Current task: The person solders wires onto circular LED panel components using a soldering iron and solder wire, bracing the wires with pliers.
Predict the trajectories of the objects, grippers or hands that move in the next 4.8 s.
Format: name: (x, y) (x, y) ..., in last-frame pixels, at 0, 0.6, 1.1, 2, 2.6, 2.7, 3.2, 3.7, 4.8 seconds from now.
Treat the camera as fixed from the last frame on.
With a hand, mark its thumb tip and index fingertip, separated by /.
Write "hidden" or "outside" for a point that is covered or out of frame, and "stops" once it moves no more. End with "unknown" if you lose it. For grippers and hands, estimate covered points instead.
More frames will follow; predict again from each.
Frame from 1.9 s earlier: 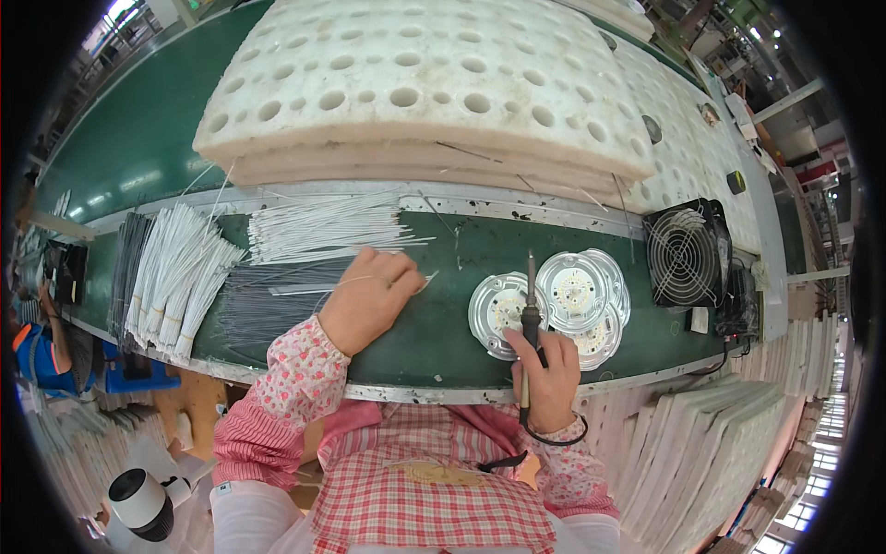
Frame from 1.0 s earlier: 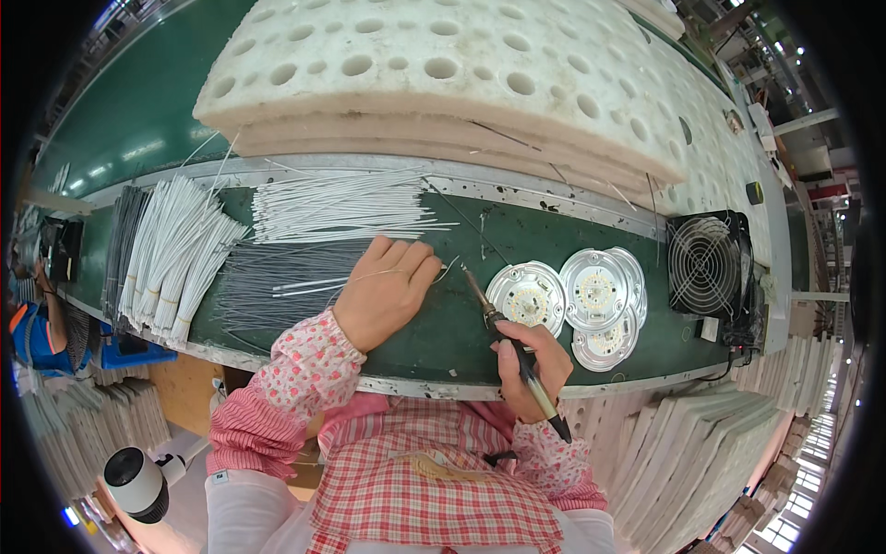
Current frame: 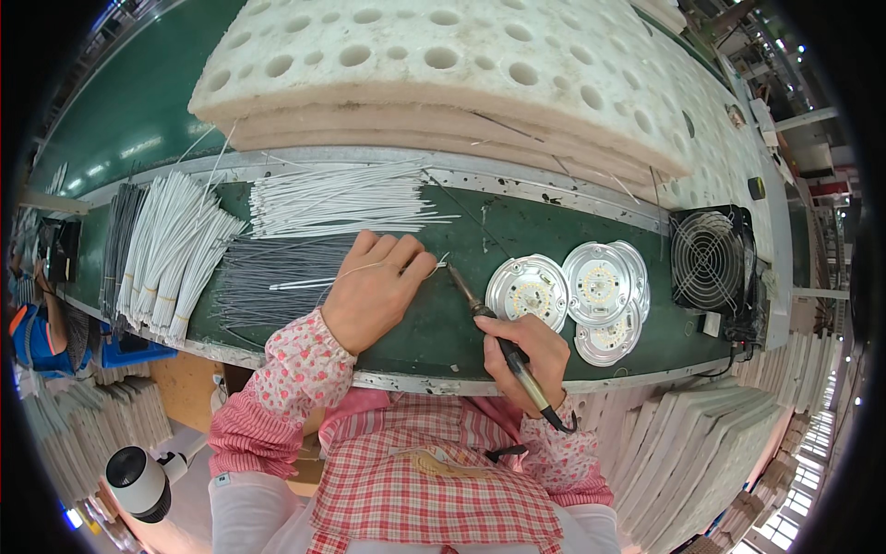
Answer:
soldering iron: (494, 330) (556, 297) (595, 303) (566, 325) (545, 289) (544, 291) (549, 314) (556, 355) (534, 370)
thin solder wire: (361, 267) (340, 223) (433, 275) (440, 289) (386, 290) (387, 288) (393, 296) (406, 292) (391, 320)
round silver LED panel: (526, 295) (525, 300) (551, 301) (544, 323) (496, 314) stops
single white wire: (336, 281) (349, 252) (445, 308) (483, 320) hidden hidden hidden hidden hidden
left hand: (415, 276)/(425, 263) (399, 241)/(406, 232) (508, 305)/(513, 298) (508, 330)/(521, 320) (470, 314)/(477, 300) (468, 315)/(474, 303) (490, 325)/(468, 304) (466, 308)/(466, 302) (451, 331)/(484, 309)
right hand: (490, 342)/(485, 321) (513, 339)/(542, 300) (575, 326)/(577, 312) (524, 357)/(555, 327) (463, 367)/(534, 274) (461, 370)/(532, 277) (469, 362)/(544, 302) (531, 367)/(547, 342) (533, 381)/(526, 365)

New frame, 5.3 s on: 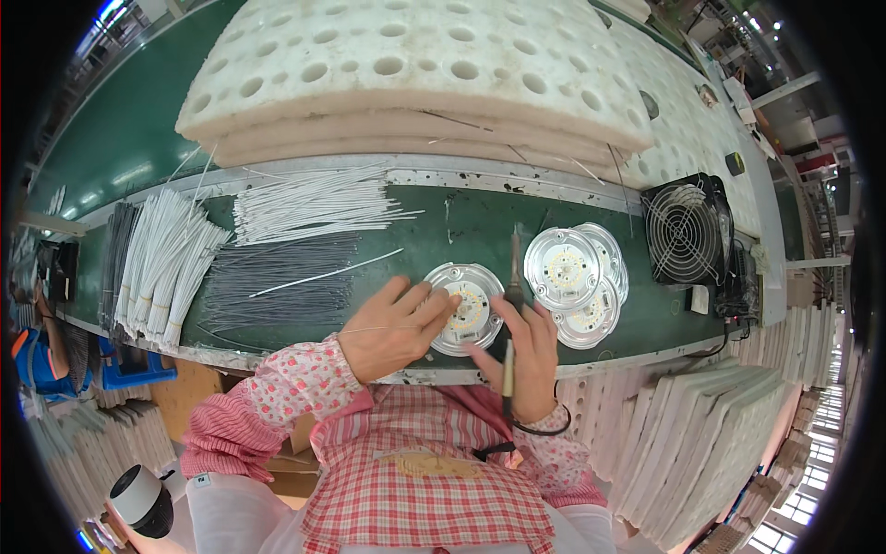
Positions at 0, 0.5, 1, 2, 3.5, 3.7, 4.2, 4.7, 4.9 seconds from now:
soldering iron: (514, 305) (510, 295) (564, 286) (560, 294) (523, 283) (529, 284) (525, 292) (521, 294) (518, 295)
thin solder wire: (363, 330) (402, 245) hidden hidden (280, 231) (268, 292) (303, 235) (276, 189) (270, 211)
round silver LED panel: (462, 309) (461, 313) (479, 265) outside outside stops
round silver LED panel: (562, 269) (562, 269) (562, 269) (544, 276) (488, 297) (499, 294) (494, 299) (488, 300) (485, 303)
single white wire: hidden hidden (382, 307) (512, 26) hidden hidden hidden hidden hidden
single white wire: (327, 274) (327, 274) hidden hidden hidden (314, 250) hidden hidden hidden
pile of loose white wires: (314, 204) (314, 204) (314, 204) (314, 204) (314, 204) (314, 204) (303, 205) (322, 201) (336, 190)
left hand: (420, 331)/(455, 296) (465, 292)/(470, 261) (481, 257)/(473, 230) outside (334, 239)/(329, 229) (321, 281)/(319, 253) (356, 252)/(355, 246) (347, 206)/(354, 167) (367, 205)/(388, 179)
right hand: (475, 346)/(497, 305) (443, 359)/(502, 290) (469, 346)/(560, 275) (498, 323)/(556, 289) (475, 342)/(513, 278) (483, 340)/(519, 287) (482, 341)/(516, 297) (477, 346)/(512, 298) (473, 347)/(509, 299)

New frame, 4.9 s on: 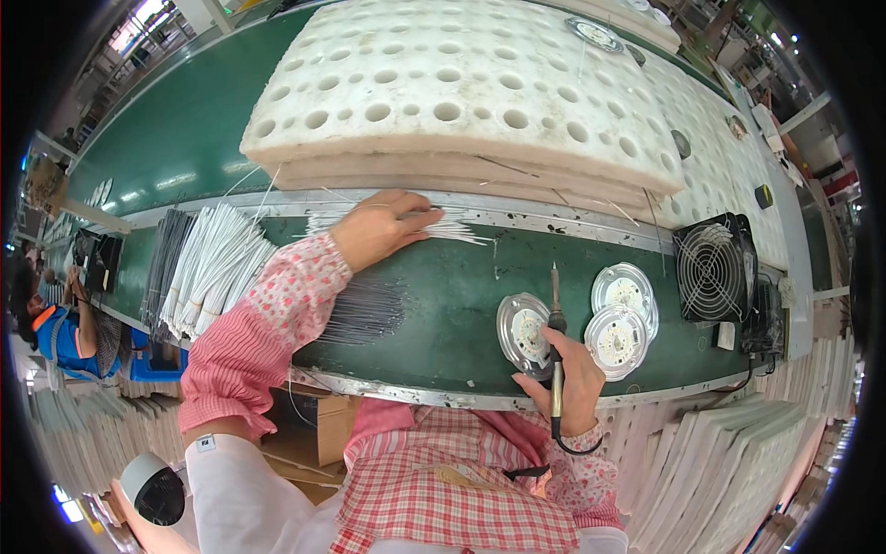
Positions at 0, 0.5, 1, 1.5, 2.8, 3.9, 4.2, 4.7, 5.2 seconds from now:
soldering iron: (556, 330) (569, 329) (586, 338) (594, 364) (521, 341) (582, 338) (562, 315) (558, 321) (530, 302)
thin solder wire: (329, 236) (317, 280) (307, 323) (198, 312) (325, 359) (331, 315) (411, 314) (412, 325) (401, 312)
round silver LED panel: (526, 335) (541, 336) (553, 312) (556, 316) (518, 336) (555, 325) (522, 330) (526, 334) (499, 344)
single gray wire: hidden hidden hidden hidden hidden (392, 327) (475, 337) (494, 341) hidden
left hand: (420, 237)/(441, 214) (314, 360)/(321, 330) (355, 338)/(359, 327) (251, 301)/(234, 262) (381, 368)/(374, 358) (416, 329)/(415, 321) (500, 339)/(502, 330) (502, 348)/(509, 337) (473, 345)/(483, 332)
right hand: (512, 376)/(549, 333) (532, 372)/(563, 328) (558, 337)/(575, 320) (566, 340)/(581, 324) (499, 380)/(511, 352) (549, 350)/(571, 329) (529, 345)/(552, 317) (509, 356)/(539, 324) (479, 393)/(519, 301)

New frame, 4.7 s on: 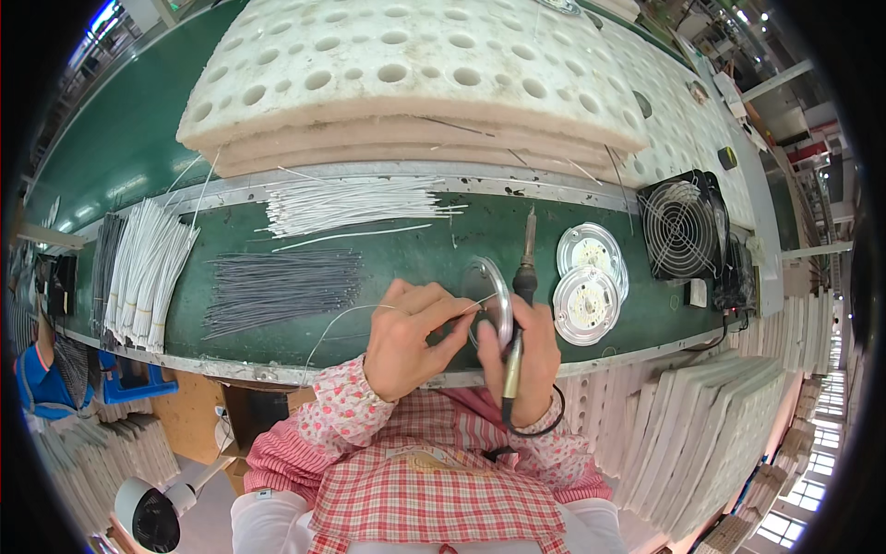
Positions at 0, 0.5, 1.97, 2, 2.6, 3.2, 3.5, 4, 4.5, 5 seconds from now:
soldering iron: (523, 288) (492, 270) (541, 340) (531, 341) (529, 343) (533, 347) (512, 295) (509, 362) (547, 313) (535, 314)
thin solder wire: (367, 306) (355, 294) (350, 294) (354, 296) (374, 296) (371, 333) (379, 334) (363, 216) (383, 301) (399, 319)
round silver LED panel: (490, 305) (462, 317) (469, 311) (469, 311) (471, 310) (468, 310) (464, 311) (470, 368) (505, 304) (510, 317)
single white wire: (352, 235) (352, 235) (352, 235) (352, 235) (352, 235) (352, 235) (352, 235) (362, 241) (409, 303) (412, 307)
single gray wire: (457, 314) hidden hidden hidden hidden hidden hidden hidden hidden (427, 254)
left hand: (466, 321)/(472, 309) (435, 322)/(444, 307) (429, 308)/(416, 309) (434, 315)/(421, 320) (452, 325)/(438, 328) (432, 329)/(457, 305) (439, 332)/(454, 308) (423, 237)/(424, 225) (486, 319)/(487, 309) (488, 326)/(496, 317)
right hand: (474, 330)/(503, 292) (447, 372)/(479, 269) (503, 362)/(528, 320) (513, 359)/(531, 321) (530, 350)/(522, 337) (541, 340)/(525, 335) (472, 350)/(502, 295) (493, 398)/(498, 364) (524, 335)/(534, 304) (501, 357)/(522, 318)

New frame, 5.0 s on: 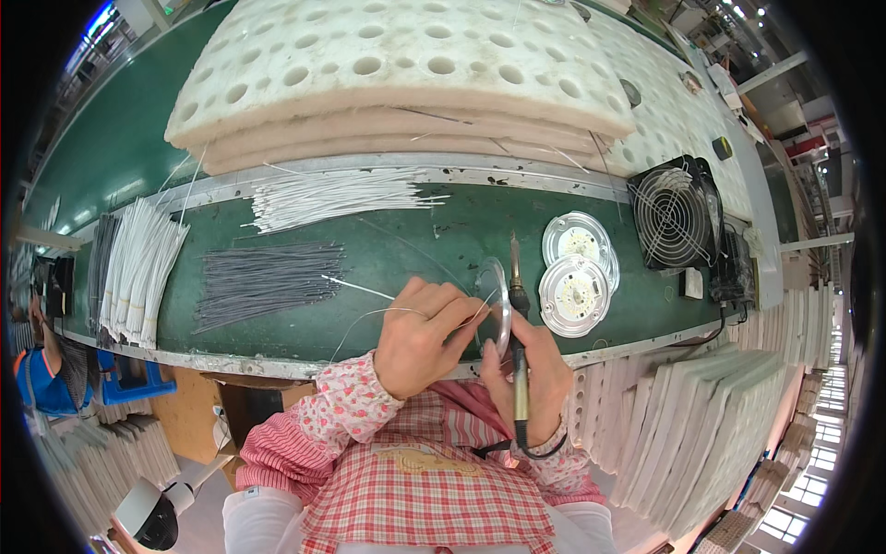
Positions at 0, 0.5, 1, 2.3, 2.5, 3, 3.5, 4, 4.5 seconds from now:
soldering iron: (519, 305) (510, 259) (515, 273) (514, 349) (515, 345) (515, 346) (510, 283) (541, 296) (592, 272)
thin solder wire: (381, 310) (372, 291) (385, 280) (378, 286) (367, 294) (361, 326) (369, 323) (376, 263) (361, 244)
round silver LED panel: (493, 307) (473, 309) (465, 306) (466, 304) (466, 303) (463, 304) (463, 301) (472, 307) (468, 284)
single white wire: (392, 298) (373, 293) (372, 290) (366, 281) (363, 279) (365, 281) (368, 281) (363, 296) (333, 299)
single gray wire: (408, 245) (433, 230) (430, 228) (458, 227) (458, 227) (458, 227) (457, 226) (459, 226) hidden
left hand: (471, 317)/(478, 308) (450, 316)/(456, 302) (472, 307)/(450, 296) (449, 312)/(443, 308) (429, 311)/(449, 294) (420, 322)/(459, 291) (422, 323)/(462, 292) (470, 301)/(468, 267) (469, 277)/(463, 242)
right hand: (485, 349)/(505, 308) (454, 365)/(499, 254) (448, 348)/(506, 265) (511, 355)/(501, 340) (516, 352)/(506, 337) (518, 354)/(508, 339) (456, 341)/(499, 275) (456, 364)/(535, 286) (545, 298)/(584, 266)

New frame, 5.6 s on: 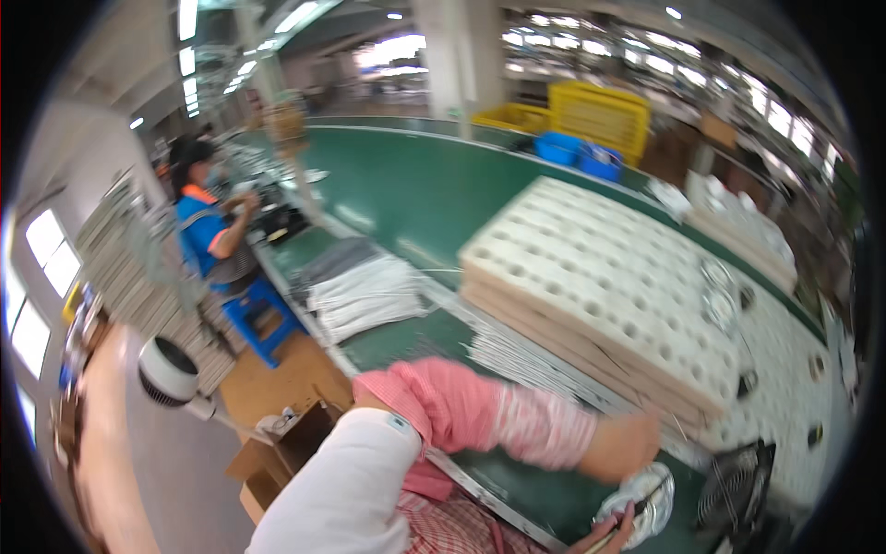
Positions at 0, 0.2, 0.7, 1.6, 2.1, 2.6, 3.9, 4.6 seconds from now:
soldering iron: (620, 518) (615, 496) (633, 500) (590, 483) (585, 482) (593, 480) (603, 495) (614, 474)
thin solder wire: (544, 459) (548, 468) (451, 413) hidden hidden (455, 432) (483, 449) (500, 416)
round silver LED panel: (637, 515) (637, 515) (625, 506) (563, 488) (563, 482) (565, 478) (570, 488) (559, 471)
single gray wire: hidden hidden hidden hidden (501, 370) (477, 437) (555, 495) (525, 453)
left hand: (627, 465)/(632, 452) (559, 512)/(569, 500) (485, 457)/(480, 455) (518, 396)/(524, 392) (531, 380)/(531, 370) (505, 460)/(514, 455) (532, 493)/(550, 491) (537, 470)/(543, 466)
right hand: (605, 516)/(623, 506) (591, 508)/(601, 496) (592, 513)/(613, 504) (524, 506)/(572, 485) (526, 507)/(573, 486) (534, 503)/(579, 484) (579, 498)/(601, 489) (553, 493)/(608, 470)

